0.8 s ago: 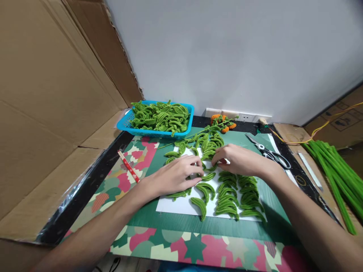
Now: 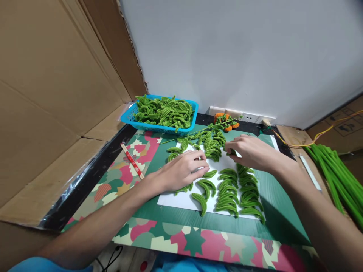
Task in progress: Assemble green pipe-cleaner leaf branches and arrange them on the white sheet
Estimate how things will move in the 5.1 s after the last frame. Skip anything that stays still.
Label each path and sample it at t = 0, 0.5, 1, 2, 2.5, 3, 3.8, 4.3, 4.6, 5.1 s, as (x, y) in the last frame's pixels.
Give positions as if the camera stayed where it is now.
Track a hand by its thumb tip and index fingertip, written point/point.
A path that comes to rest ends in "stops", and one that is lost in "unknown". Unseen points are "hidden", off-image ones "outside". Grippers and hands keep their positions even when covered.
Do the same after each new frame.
green pipe-cleaner leaf: (231, 152) (228, 165) stops
green pipe-cleaner leaf: (201, 202) (201, 202) (201, 202) (199, 200) (202, 197) (205, 198) (208, 198) (209, 195) stops
left hand: (209, 169)/(207, 171) (208, 169)/(208, 172) (209, 172)/(210, 173) (207, 188)/(204, 184) (205, 184)/(201, 184) (205, 184)/(197, 186) (210, 193)/(209, 188) (210, 200)/(212, 190) (209, 200)/(210, 192) (205, 197)/(209, 193)
right hand: (233, 153)/(230, 154) (231, 163)/(224, 164) (229, 159)/(224, 162) (209, 201)/(204, 199) (214, 199)/(212, 195) (212, 199)/(207, 195) (215, 202)/(215, 199) (217, 203)/(219, 195) (218, 201)/(216, 195) (218, 200)/(216, 195)

